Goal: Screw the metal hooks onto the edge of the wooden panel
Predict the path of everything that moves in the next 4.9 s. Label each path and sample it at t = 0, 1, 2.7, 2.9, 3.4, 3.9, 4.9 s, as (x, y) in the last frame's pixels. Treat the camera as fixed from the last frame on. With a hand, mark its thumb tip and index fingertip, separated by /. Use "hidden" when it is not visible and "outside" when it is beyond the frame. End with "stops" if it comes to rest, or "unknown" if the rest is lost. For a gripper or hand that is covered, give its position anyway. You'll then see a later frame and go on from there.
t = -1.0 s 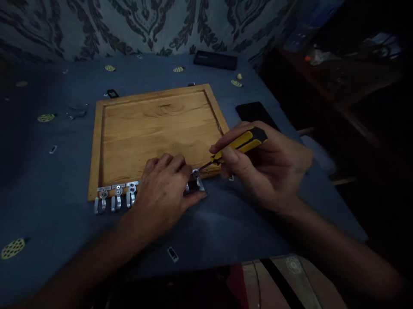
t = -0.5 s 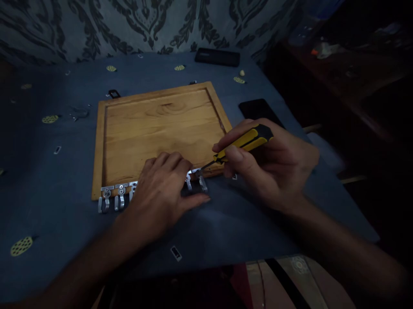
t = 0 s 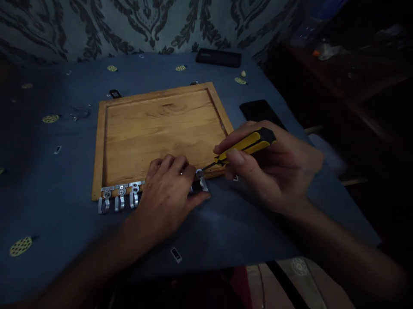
yellow and black screwdriver: (239, 148) (237, 155) hidden (256, 151) (240, 152) (238, 158) (244, 146)
right hand: (222, 149)/(221, 153) (216, 159)/(218, 157) unknown

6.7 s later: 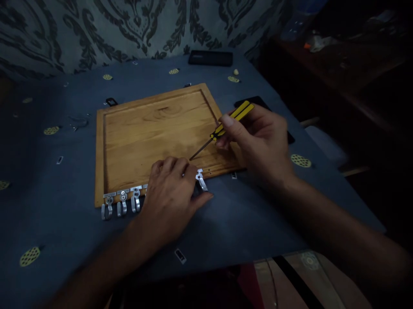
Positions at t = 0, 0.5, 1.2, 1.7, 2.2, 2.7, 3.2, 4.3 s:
yellow and black screwdriver: (223, 129) (205, 139) (199, 136) stops
left hand: (209, 190)/(197, 174) (206, 190)/(197, 176) (207, 191)/(197, 178) (207, 190)/(199, 177) (207, 190)/(199, 178) (209, 191)/(198, 179) (211, 191)/(199, 178) (181, 164)/(184, 160)
right hand: (216, 119)/(221, 126) (215, 118)/(222, 143) (209, 180)/(199, 176) (210, 181)/(200, 179) (211, 186)/(202, 186) stops

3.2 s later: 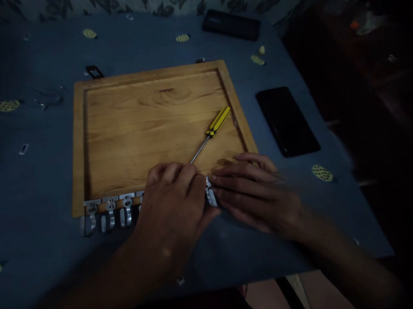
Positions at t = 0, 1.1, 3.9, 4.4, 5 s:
left hand: (218, 203)/(204, 185) (190, 178)/(193, 170) (62, 129)/(56, 120) (37, 128)/(47, 129) (197, 180)/(199, 187)

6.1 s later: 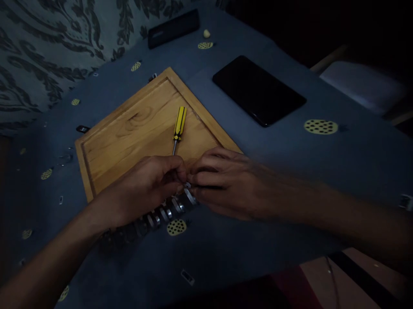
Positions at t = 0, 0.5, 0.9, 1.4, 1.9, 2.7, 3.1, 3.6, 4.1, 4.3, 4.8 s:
yellow and black screwdriver: (177, 136) (177, 136) (177, 136) (177, 136) (177, 136) (177, 136) (177, 136) (177, 134) (173, 135) (169, 135) (202, 136)
left hand: (184, 184)/(184, 188) (186, 185)/(183, 187) (183, 178)/(181, 186) (197, 205)/(177, 182) (198, 200)/(180, 185) (198, 200)/(184, 186) stops
right hand: (197, 197)/(195, 198) (196, 198)/(195, 198) (196, 197)/(194, 197) (196, 201)/(193, 198) (196, 201)/(192, 199) (194, 202)/(187, 198) (197, 193)/(186, 198) (186, 146)/(174, 149) (178, 136)/(175, 142) (164, 140)/(161, 130) (184, 138)/(161, 131)

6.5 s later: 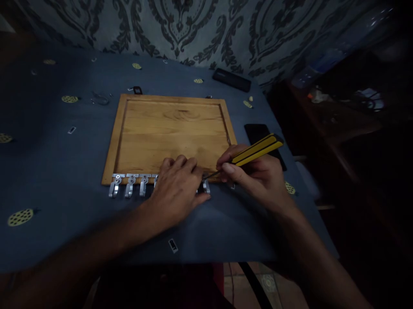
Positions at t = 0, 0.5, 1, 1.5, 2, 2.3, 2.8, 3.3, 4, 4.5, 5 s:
yellow and black screwdriver: (244, 157) (246, 159) (256, 162) (261, 160) (256, 160) (259, 167) (255, 166) (283, 157) (256, 162) (249, 165) (240, 164)
right hand: (220, 163)/(218, 165) (216, 168)/(217, 166) (262, 156)/(243, 121) (273, 153)/(256, 126) (280, 153)/(256, 133) (269, 163)/(263, 151) (252, 167)/(256, 152) (296, 146)/(292, 135) (257, 155)/(258, 145) (245, 164)/(251, 151) (231, 167)/(238, 153)

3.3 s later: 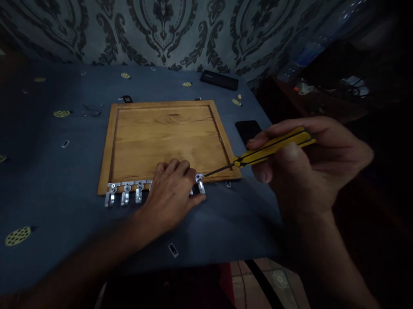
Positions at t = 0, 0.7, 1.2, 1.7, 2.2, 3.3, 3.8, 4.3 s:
yellow and black screwdriver: (261, 154) (239, 161) (233, 164) (225, 164) (258, 159) (228, 169) (220, 164) (281, 159)
right hand: (271, 143)/(267, 132) (239, 154)/(239, 144) (229, 163)/(233, 150) (218, 167)/(221, 153) (242, 156)/(252, 148) (226, 174)/(222, 156) (220, 168)/(215, 145) (256, 161)/(268, 148)

